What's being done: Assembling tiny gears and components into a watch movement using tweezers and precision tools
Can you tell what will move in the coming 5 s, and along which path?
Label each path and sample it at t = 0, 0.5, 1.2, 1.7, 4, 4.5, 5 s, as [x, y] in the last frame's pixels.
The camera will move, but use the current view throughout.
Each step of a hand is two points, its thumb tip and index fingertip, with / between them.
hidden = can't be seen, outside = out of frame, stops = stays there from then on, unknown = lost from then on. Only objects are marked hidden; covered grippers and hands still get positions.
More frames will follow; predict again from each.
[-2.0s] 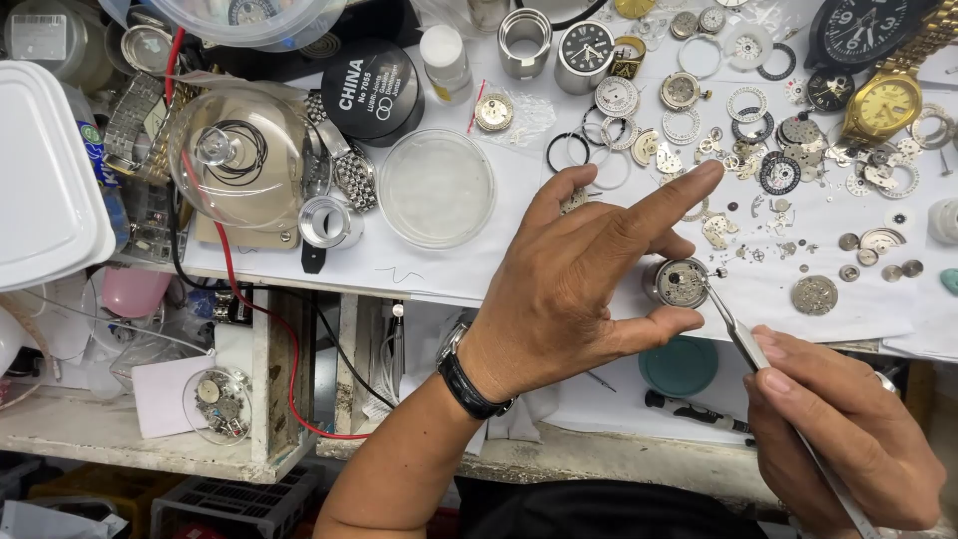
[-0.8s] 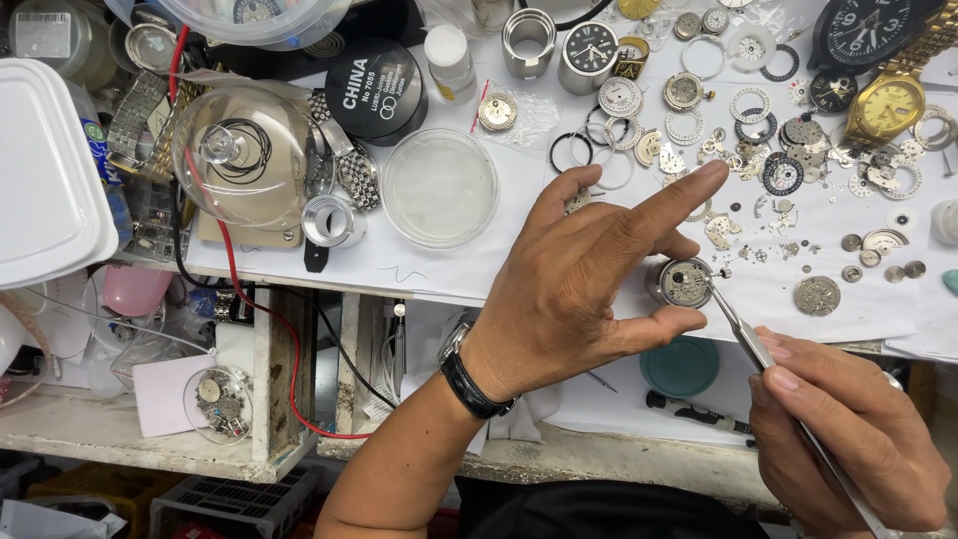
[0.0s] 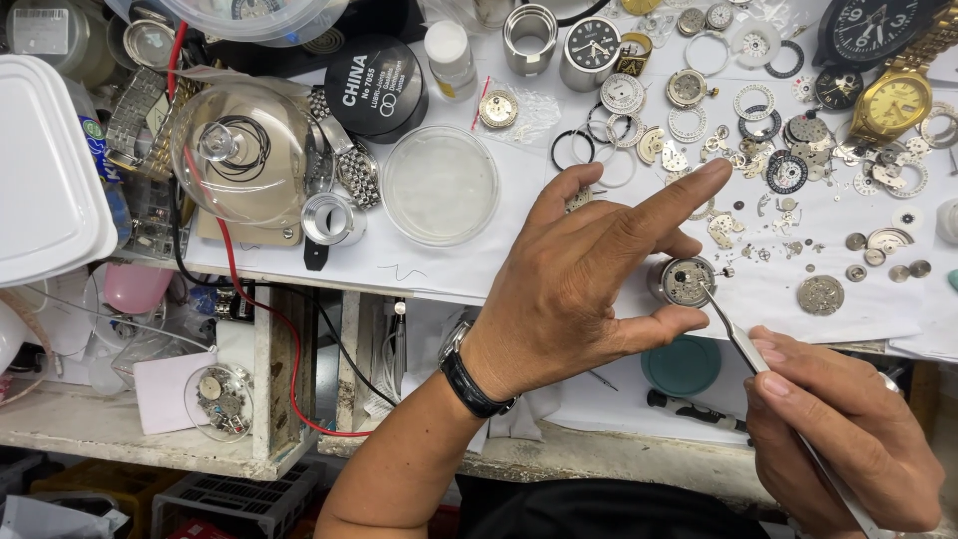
metal tweezers: [790, 410] [792, 411] [792, 412] [929, 437] [845, 409] [858, 336] [833, 298]
left hand: [714, 306]/[699, 185] [713, 311]/[703, 184] [715, 312]/[705, 182] [742, 316]/[741, 179] [829, 479]/[782, 377] [716, 442]/[613, 196] [617, 448]/[519, 182]
right hand: [751, 399]/[760, 376] [755, 399]/[768, 375] [753, 392]/[767, 378] [885, 395]/[912, 383] [811, 382]/[830, 353] [829, 375]/[870, 333] [799, 323]/[832, 277]

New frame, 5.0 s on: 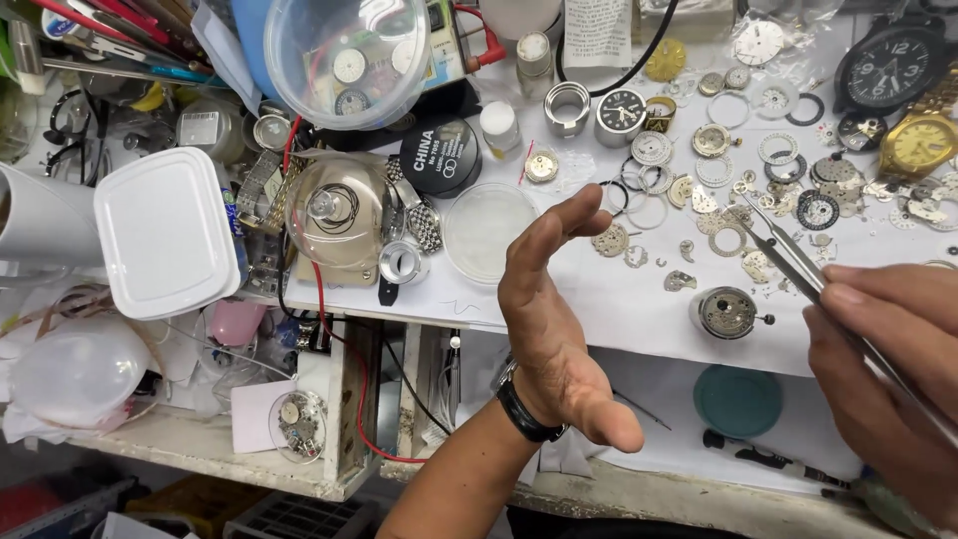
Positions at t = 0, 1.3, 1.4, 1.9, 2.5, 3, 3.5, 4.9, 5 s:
metal tweezers: [850, 322] [747, 243] [747, 243] [822, 293] [836, 434] outside outside [785, 505] [785, 502]
white date ring: [651, 150] [651, 150] [650, 149] [717, 182] [734, 317] [812, 326] [804, 342] [678, 499] [678, 496]
left hand: [635, 435]/[550, 228] [623, 405]/[545, 214] [623, 405]/[546, 214] [676, 361]/[567, 206] [744, 361]/[700, 217] [770, 364]/[719, 206] [767, 350]/[715, 208] [584, 378]/[752, 392] [584, 377]/[752, 390]
right hand: [823, 346]/[845, 302] [733, 245]/[714, 207] [731, 240]/[713, 207] [845, 355]/[830, 306] [870, 497]/[860, 427] outside outside [816, 515]/[795, 499] [815, 515]/[800, 495]

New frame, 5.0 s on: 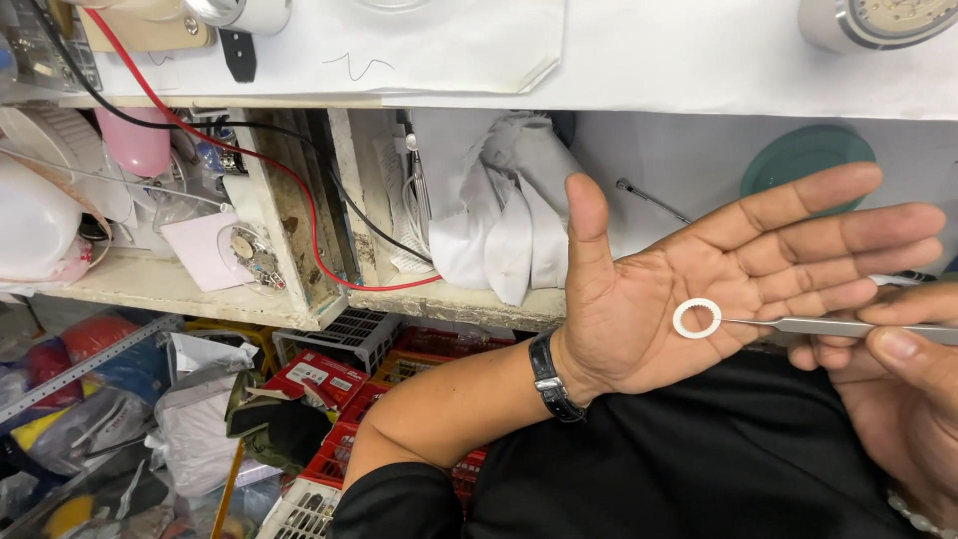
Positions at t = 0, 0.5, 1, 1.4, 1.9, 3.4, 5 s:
metal tweezers: [850, 328] [860, 322] [859, 320] [862, 317] [865, 312] [875, 315] outside
white date ring: [696, 317] [698, 313] [694, 310] [698, 311] [699, 307] [697, 301] outside
left hand: [568, 185]/[861, 179] [566, 177]/[858, 171] [562, 171]/[855, 165] stops
right hand: [891, 342]/[880, 321] [885, 335]/[882, 312] [883, 334]/[879, 309] [882, 326]/[875, 306] [877, 321]/[875, 304] [873, 325]/[877, 308] outside

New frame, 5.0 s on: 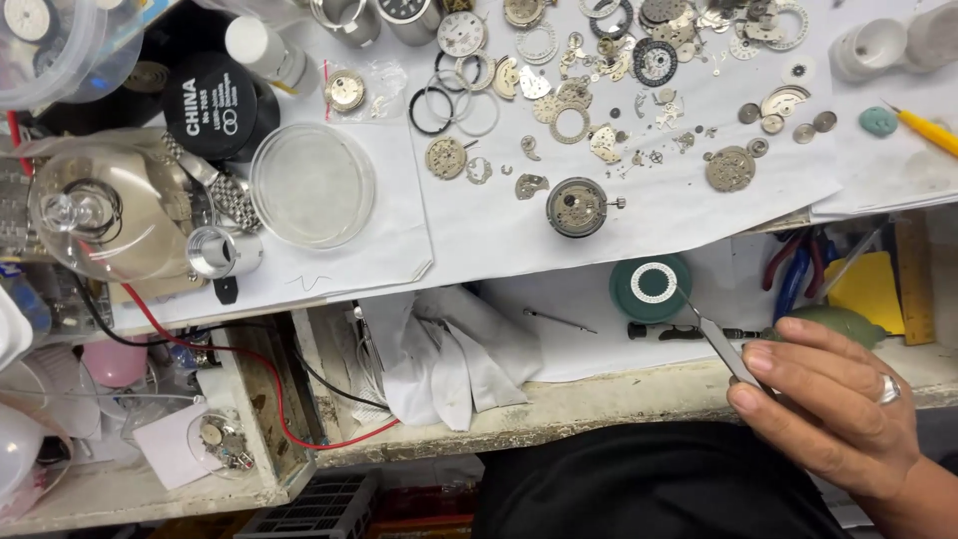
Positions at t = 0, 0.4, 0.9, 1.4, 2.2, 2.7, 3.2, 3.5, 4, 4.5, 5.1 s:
metal tweezers: [753, 385] [760, 383] [695, 320] [686, 313] [873, 247] [745, 273] [741, 283] [786, 266] [704, 326] [680, 331] [676, 329]
white date ring: [653, 283] [657, 272] [576, 213] [571, 214] [575, 222] stops
small metal movement plate: hidden hidden hidden hidden hidden [650, 107] [650, 107] [639, 131] [590, 213] [550, 223] [545, 220]
right hand: [746, 385]/[739, 391] [743, 400]/[743, 389] [690, 356]/[678, 326] [691, 368]/[668, 321] [832, 263]/[806, 233] [730, 286]/[717, 231] [727, 288]/[723, 258] [758, 250]/[756, 228] [713, 367]/[695, 323] [684, 368]/[665, 329] [683, 360]/[663, 330]

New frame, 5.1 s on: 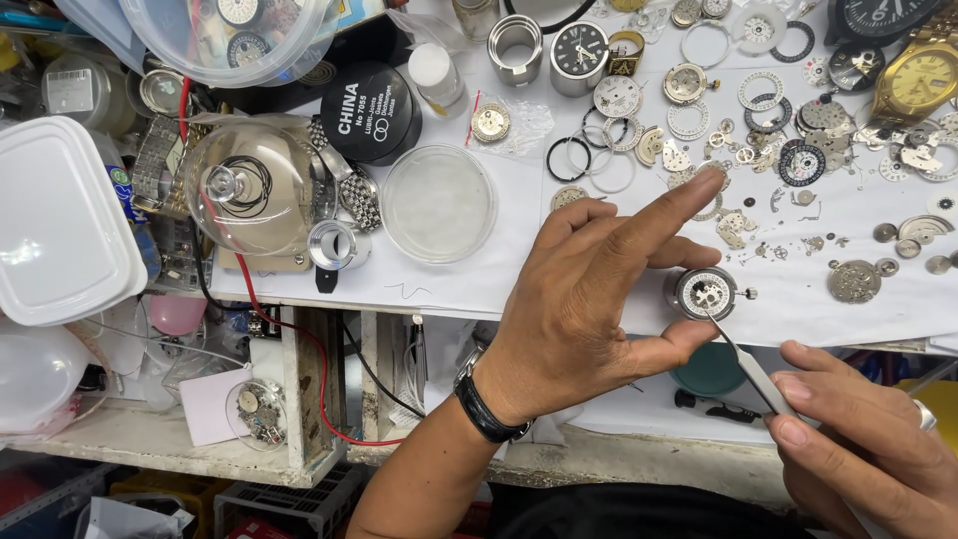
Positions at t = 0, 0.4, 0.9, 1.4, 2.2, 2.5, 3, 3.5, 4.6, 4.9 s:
metal tweezers: [787, 419] [787, 419] [785, 419] [784, 421] [783, 422] [783, 421] [781, 422] [780, 419] [877, 445] outside
left hand: [710, 316]/[699, 191] [707, 319]/[705, 194] [708, 320]/[704, 196] [705, 319]/[702, 197] [716, 328]/[692, 197] [713, 326]/[695, 195] [715, 326]/[694, 197] [711, 326]/[692, 196] [726, 335]/[694, 195] [768, 394]/[711, 191]
right hand: [782, 450]/[780, 419] [784, 451]/[783, 419] [783, 452]/[777, 418] [777, 466]/[768, 416] [771, 458]/[768, 421] [769, 458]/[766, 417] [771, 456]/[767, 418] [774, 454]/[767, 416] [881, 476]/[931, 470] outside

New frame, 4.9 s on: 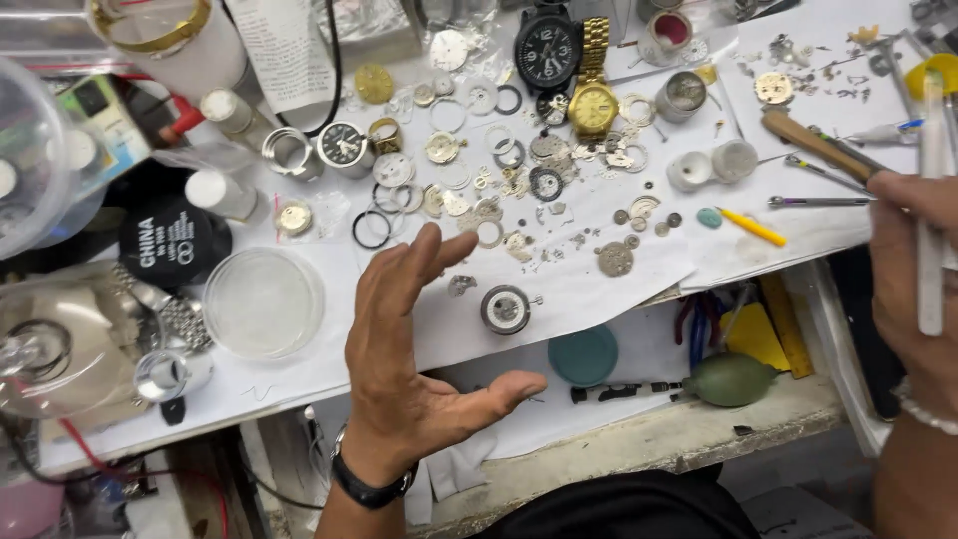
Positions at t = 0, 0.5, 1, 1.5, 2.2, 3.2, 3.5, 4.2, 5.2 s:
metal tweezers: [931, 202] [795, 285] [639, 381] [673, 323] [627, 340] [630, 340] [630, 340] [625, 338] [620, 325]
precision screwdriver with purple band: [820, 202] [722, 319] [624, 435] [447, 328] [486, 312] stops
left hand: [542, 378]/[422, 241] [592, 493]/[564, 434] [518, 426]/[529, 407] [441, 337]/[413, 313] [480, 319]/[459, 300] [478, 316]/[459, 307] stops

